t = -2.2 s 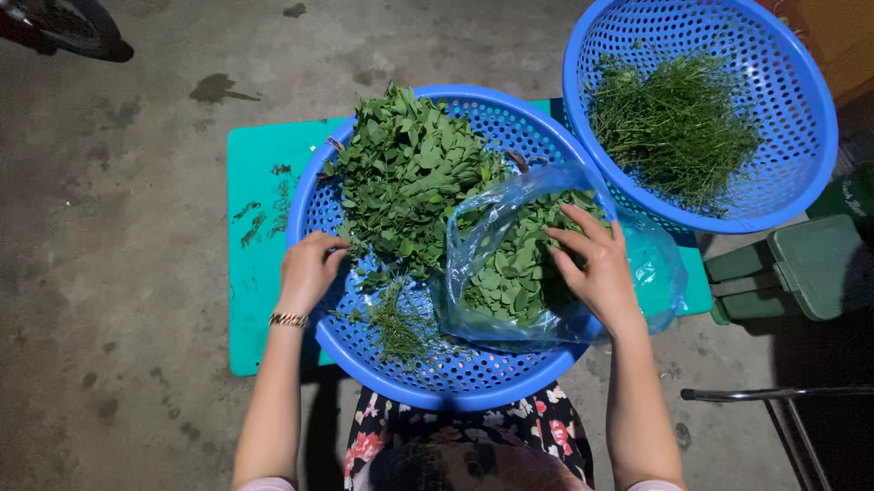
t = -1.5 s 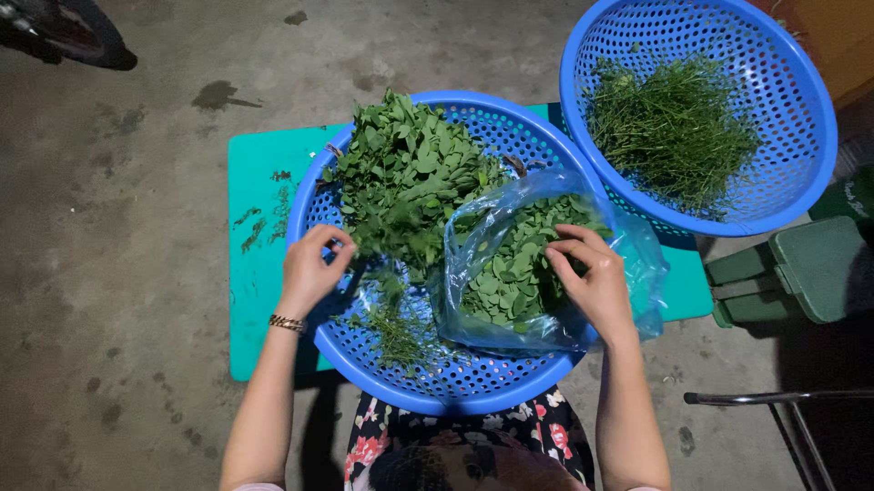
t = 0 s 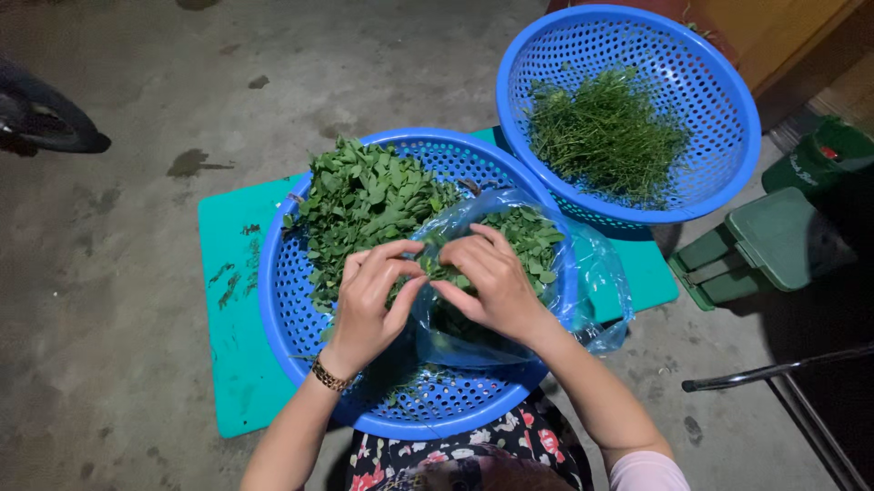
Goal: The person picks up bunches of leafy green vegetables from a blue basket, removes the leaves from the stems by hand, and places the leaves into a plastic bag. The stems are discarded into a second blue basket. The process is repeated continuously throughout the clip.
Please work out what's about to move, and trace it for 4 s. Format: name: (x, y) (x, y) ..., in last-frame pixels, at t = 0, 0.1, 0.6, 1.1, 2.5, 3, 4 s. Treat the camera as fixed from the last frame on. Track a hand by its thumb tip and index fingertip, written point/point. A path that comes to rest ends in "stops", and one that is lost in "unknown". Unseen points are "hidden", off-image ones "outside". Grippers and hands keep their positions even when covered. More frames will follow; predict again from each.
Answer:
leafy green sprig: (440, 269) (441, 278) (441, 276) (436, 285) (391, 365) hidden hidden
left hand: (420, 282)/(416, 274) (423, 284)/(419, 279) (417, 277)/(412, 273) (422, 286)/(416, 283) (382, 371)/(382, 368) (389, 380)/(389, 368) (315, 277)/(313, 272)
right hand: (438, 284)/(445, 261) (434, 290)/(444, 269) (425, 294)/(431, 271) (445, 295)/(451, 292) (528, 243)/(525, 229) (526, 269)/(512, 230) (525, 268)/(523, 258)

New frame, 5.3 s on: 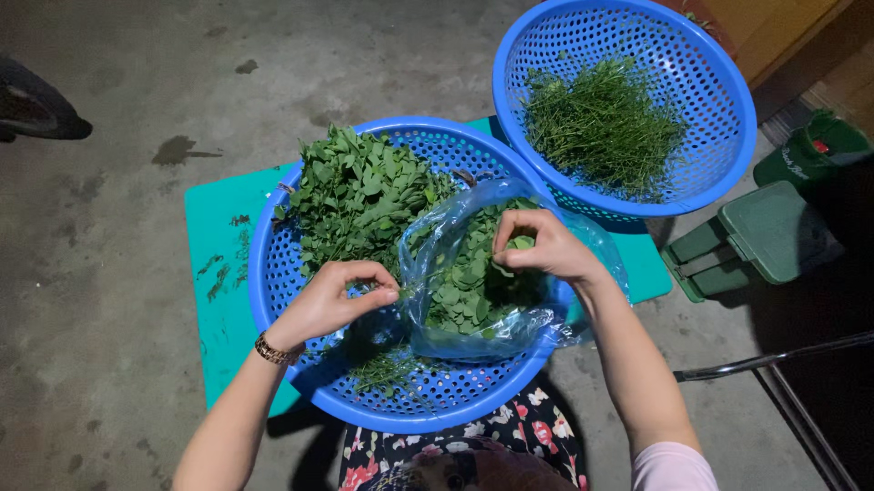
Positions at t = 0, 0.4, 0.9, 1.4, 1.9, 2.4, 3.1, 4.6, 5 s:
leafy green sprig: (408, 292) (381, 274) (440, 265) (414, 313) (328, 350) hidden hidden hidden hidden
small green sprig: hidden hidden hidden hidden hidden hidden (335, 305) (371, 290) (353, 344)
left hand: (394, 299)/(390, 294) (354, 284)/(353, 276) (433, 279)/(426, 266) (404, 315)/(397, 301) (384, 364)/(383, 369) (337, 354)/(334, 336) (327, 301)/(321, 301) (366, 293)/(359, 291) (341, 350)/(337, 338)
right hand: (502, 261)/(505, 254) (520, 245)/(522, 237) (455, 273)/(447, 255) (502, 252)/(501, 244) (495, 267)/(499, 259) (498, 270)/(503, 257) (511, 266)/(508, 253) (503, 277)/(505, 263) (510, 278)/(507, 266)

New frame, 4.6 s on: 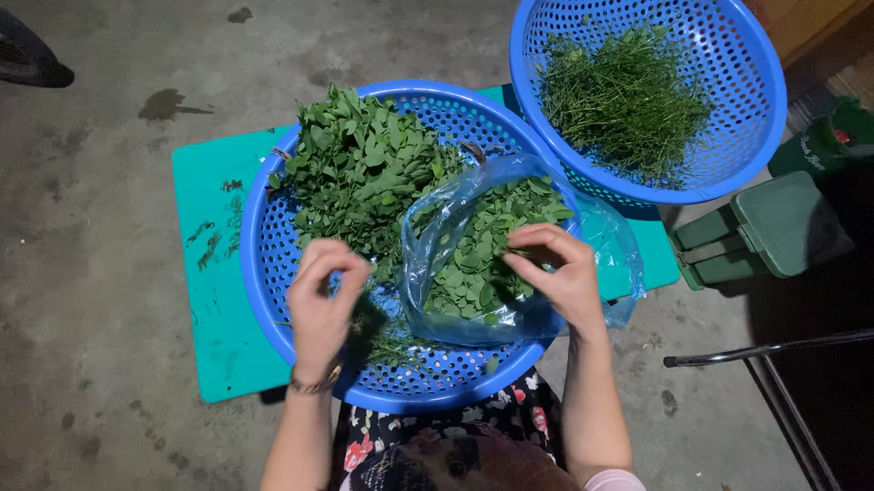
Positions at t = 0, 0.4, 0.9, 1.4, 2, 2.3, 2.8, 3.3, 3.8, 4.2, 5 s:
small green sprig: (371, 269) (350, 320) hidden hidden hidden hidden hidden hidden hidden hidden hidden
small green sprig: hidden hidden hidden hidden hidden hidden hidden (328, 280) (324, 274) (436, 289) (388, 322)
left hand: (366, 272)/(358, 269) (337, 326)/(333, 314) (453, 361)/(442, 362) (430, 368)/(429, 369) (463, 294)/(487, 273) (289, 275)/(292, 267) (289, 270)/(293, 268) (314, 282)/(324, 281) (311, 284)/(305, 279) (420, 294)/(416, 290) (383, 319)/(378, 317)
right hand: (512, 261)/(514, 246) (517, 261)/(515, 248) (512, 283)/(507, 272) (514, 284)/(509, 275) (533, 277)/(529, 268) (516, 276)/(512, 267) (521, 280)/(519, 270) (525, 279)/(521, 271) (515, 274)/(511, 265) (426, 311)/(426, 274) (514, 276)/(512, 241)

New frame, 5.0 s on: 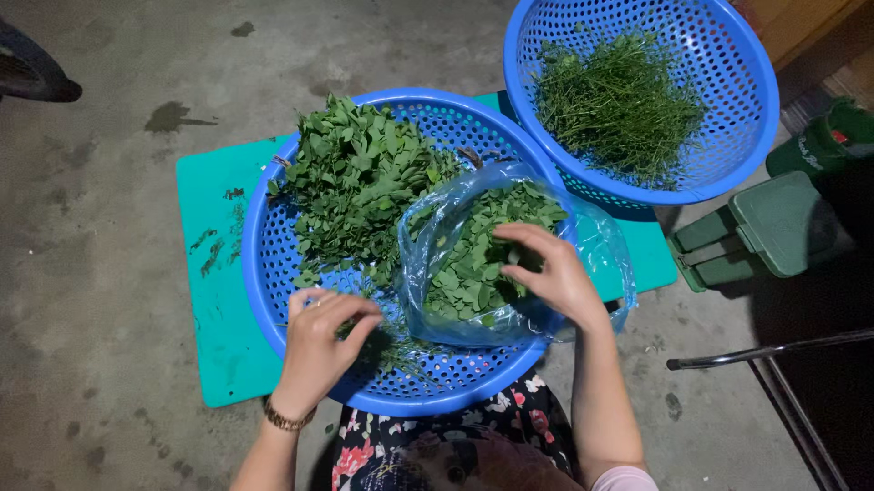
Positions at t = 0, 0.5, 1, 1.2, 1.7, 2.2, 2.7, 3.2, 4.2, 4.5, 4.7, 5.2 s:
small green sprig: hidden hidden hidden (312, 250) (322, 272) (443, 254) (477, 238) (478, 238) (471, 240) (464, 248) (396, 211) (355, 327)
left hand: (378, 316)/(373, 314) (374, 345)/(369, 333) (312, 282)/(304, 262) (302, 262)/(303, 252) (309, 271)/(313, 262) (428, 248)/(442, 234) (452, 248)/(466, 217) (457, 237)/(467, 222) (464, 245)/(464, 231) (457, 248)/(454, 238) (394, 218)/(389, 211) (347, 332)/(345, 324)
right hand: (508, 272)/(504, 238) (504, 252)/(509, 241) (491, 265)/(494, 253) (491, 268)/(494, 257) (477, 277)/(478, 266) (460, 278)/(452, 246) (502, 252)/(497, 242) (496, 247)/(495, 243) (475, 249)/(475, 231) (468, 256)/(472, 252) (492, 260)/(495, 254) (530, 238)/(530, 226)

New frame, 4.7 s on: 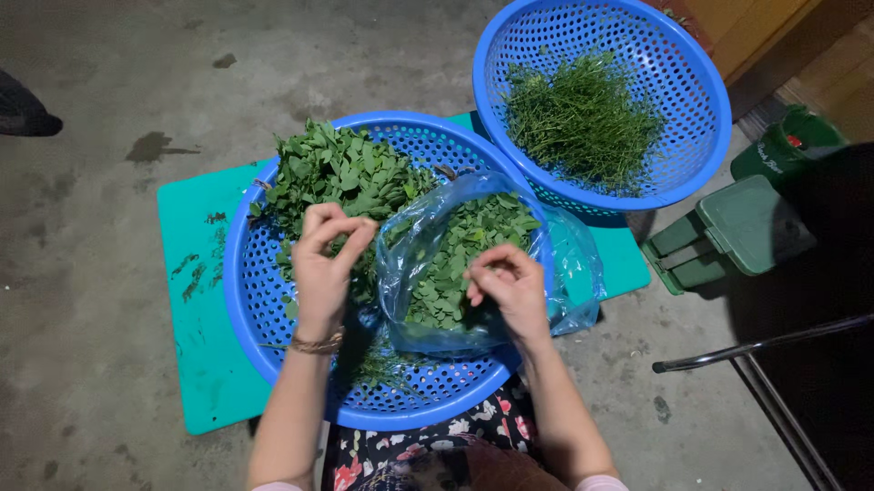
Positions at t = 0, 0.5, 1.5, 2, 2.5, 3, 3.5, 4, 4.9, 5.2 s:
small green sprig: (378, 225) (342, 341) hidden hidden hidden hidden hidden hidden hidden hidden
small green sprig: hidden hidden (320, 302) (355, 335) (387, 354) hidden hidden hidden hidden hidden
small green sprig: hidden hidden hidden hidden hidden hidden hidden hidden (316, 297) (446, 263)
left hand: (376, 232)/(371, 225) (334, 346)/(333, 339) (325, 312)/(312, 313) (342, 350)/(335, 348) (375, 367)/(373, 367) (302, 326)/(297, 318) (308, 286)/(302, 289) (335, 298)/(308, 279) (312, 296)/(309, 291) (433, 269)/(430, 260)
right hand: (474, 269)/(477, 263) (509, 246)/(509, 235) (495, 270)/(493, 257) (383, 342)/(376, 306) (404, 343)/(398, 336) (477, 264)/(476, 251) (476, 272)/(476, 263) (479, 276)/(469, 269) (482, 282)/(474, 277) (462, 270)/(456, 252)

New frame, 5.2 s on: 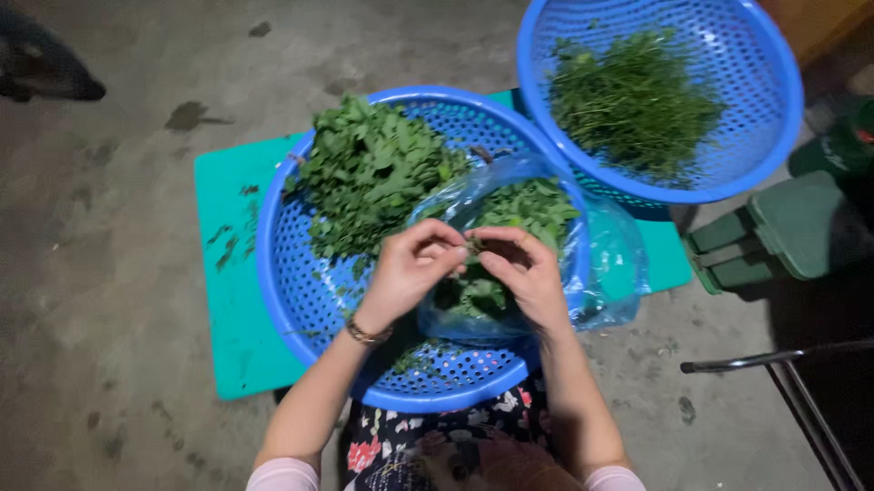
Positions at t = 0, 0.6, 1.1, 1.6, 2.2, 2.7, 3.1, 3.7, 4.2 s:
small green sprig: (471, 250) (486, 244) (380, 263) hidden hidden hidden hidden hidden hidden
small green sprig: hidden hidden hidden hidden (347, 269) (378, 289) (471, 270) (471, 256) (343, 290)
left hand: (458, 255)/(456, 246) (483, 239)/(483, 232) (367, 269)/(367, 265) (329, 318)/(326, 310) (345, 274)/(344, 273) (371, 296)/(368, 289) (470, 288)/(460, 270) (468, 253)/(459, 249) (334, 293)/(330, 293)
right hand: (488, 258)/(483, 240) (490, 253)/(490, 244) (517, 249)/(523, 229) (506, 255)/(503, 231) (511, 255)/(511, 245) (474, 272)/(471, 261) (477, 262)/(471, 250) (481, 263)/(479, 254) (507, 257)/(512, 240)

